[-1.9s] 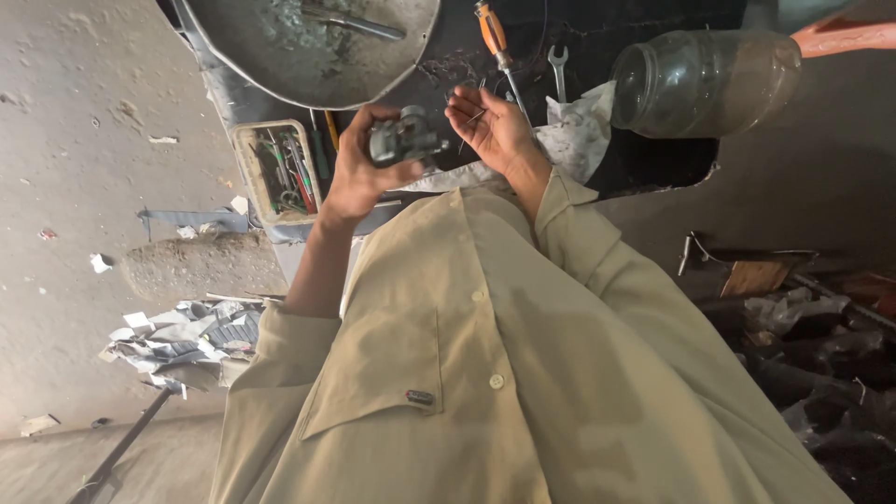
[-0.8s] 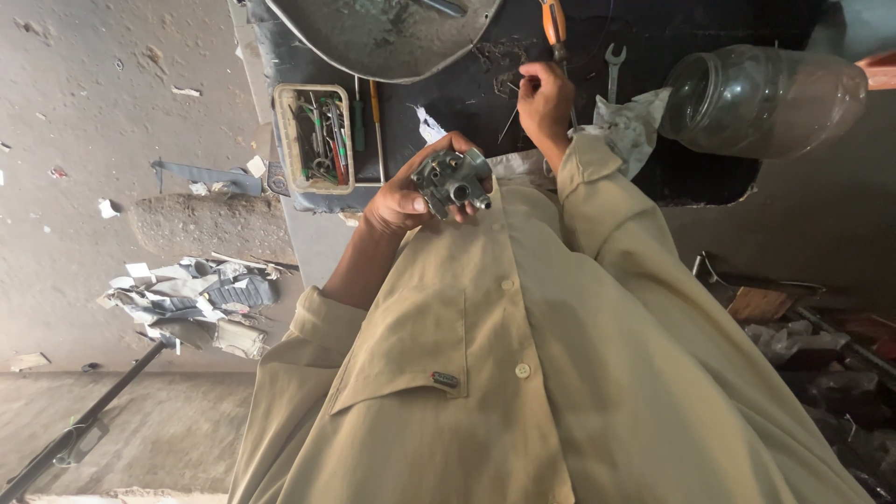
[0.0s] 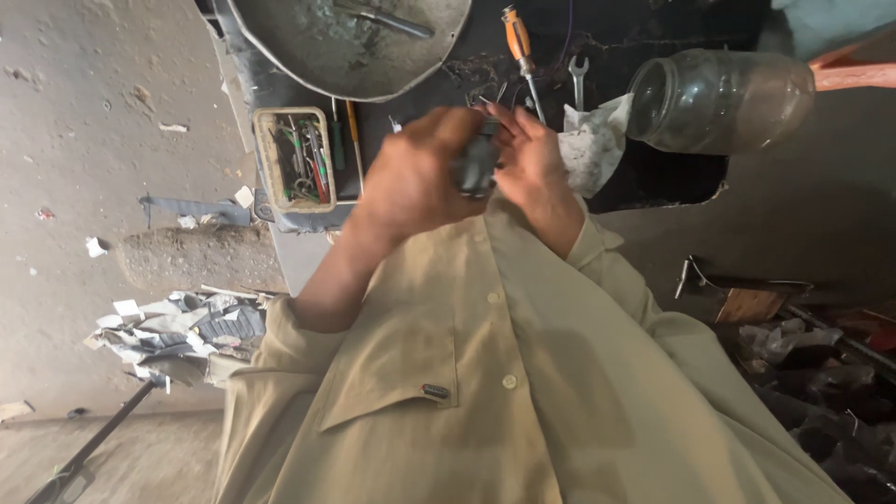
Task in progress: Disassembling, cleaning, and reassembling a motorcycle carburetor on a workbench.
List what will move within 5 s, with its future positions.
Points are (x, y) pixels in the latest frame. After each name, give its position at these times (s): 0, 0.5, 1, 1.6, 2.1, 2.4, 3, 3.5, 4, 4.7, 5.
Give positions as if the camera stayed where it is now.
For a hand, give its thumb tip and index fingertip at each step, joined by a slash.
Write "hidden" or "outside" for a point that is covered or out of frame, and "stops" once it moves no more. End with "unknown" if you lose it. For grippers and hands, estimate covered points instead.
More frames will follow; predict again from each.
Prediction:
grey metal carburetor body: (476, 158) (502, 140) (494, 140) (440, 196) (424, 202) (434, 210) (438, 210) (435, 203) (427, 199) (431, 194) (437, 197)
long steel tweezers: hidden hidden hidden hidden (704, 259) (580, 281) (552, 273) (561, 177) (533, 265) (516, 270) (528, 243)
left hand: (483, 185)/(484, 122) (507, 166)/(510, 100) (503, 181)/(510, 93) (438, 249)/(450, 147) (380, 246)/(449, 151) (398, 258)/(463, 161) (410, 256)/(466, 164) (410, 238)/(467, 164) (381, 228)/(460, 156) (384, 216)/(466, 161) (397, 214)/(465, 164)
right hand: (519, 106)/(491, 113) (512, 95)/(489, 94) (512, 101)/(487, 96) (483, 135)/(494, 146) (589, 239)/(602, 226) (508, 252)/(521, 244) (489, 240)/(486, 235) (505, 213)/(511, 205) (482, 232)/(483, 232) (464, 231)/(472, 230) (476, 220)/(483, 213)

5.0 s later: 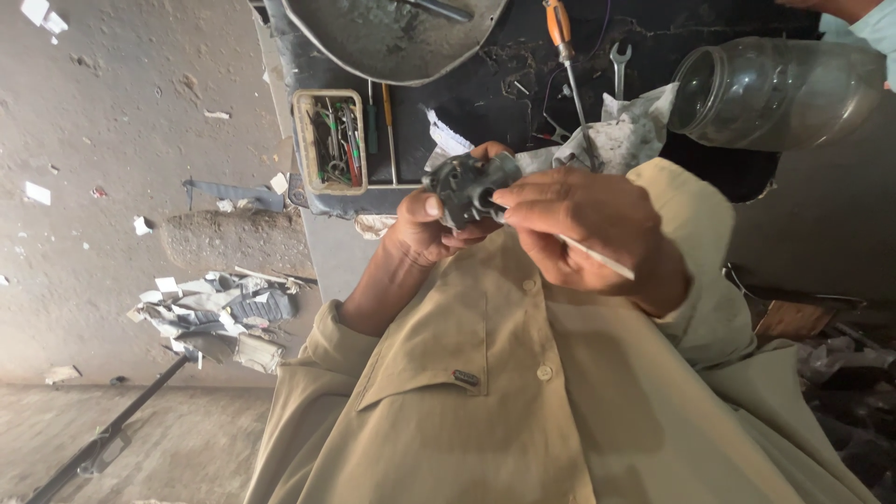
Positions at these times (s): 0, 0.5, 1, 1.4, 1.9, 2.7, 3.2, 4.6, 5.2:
long steel tweezers: (563, 238) (577, 253) (556, 250) (576, 236) (599, 233) (632, 243) (617, 214) (598, 246) (565, 266)
left hand: (429, 205)/(498, 157) (420, 203)/(501, 149) (427, 183)/(502, 151) (428, 190)/(502, 158) (443, 207)/(504, 153) (448, 242)/(496, 154) (459, 242)/(500, 157) (438, 216)/(505, 161) (426, 193)/(503, 159)
right hand: (509, 214)/(518, 207) (526, 218)/(537, 217) (505, 204)/(517, 208) (530, 200)/(539, 205) (538, 214)/(552, 211) (560, 225)/(585, 220) (542, 220)/(563, 213) (530, 216)/(560, 219) (520, 224)/(530, 232)

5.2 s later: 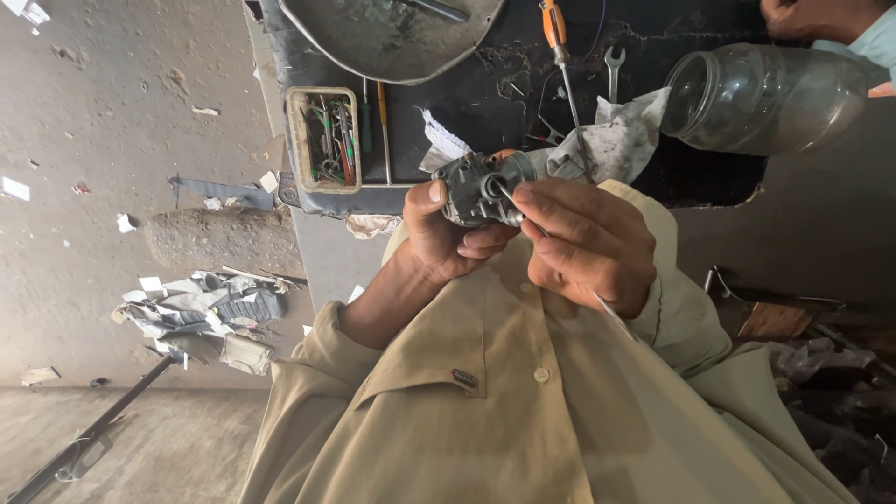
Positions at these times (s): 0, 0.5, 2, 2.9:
grey metal carburetor body: (482, 189) (492, 185) (472, 210) (434, 229)
long steel tweezers: (571, 263) (668, 234) (674, 168) (537, 168)
small cylindrical throttle slide: hidden hidden (630, 220) (527, 120)
left hand: (430, 187)/(507, 155) (455, 196)/(513, 155) (431, 243)/(501, 164) (411, 261)/(436, 191)
right hand: (525, 221)/(538, 228) (622, 203)/(616, 181) (650, 230)/(633, 200) (513, 122)/(517, 110)

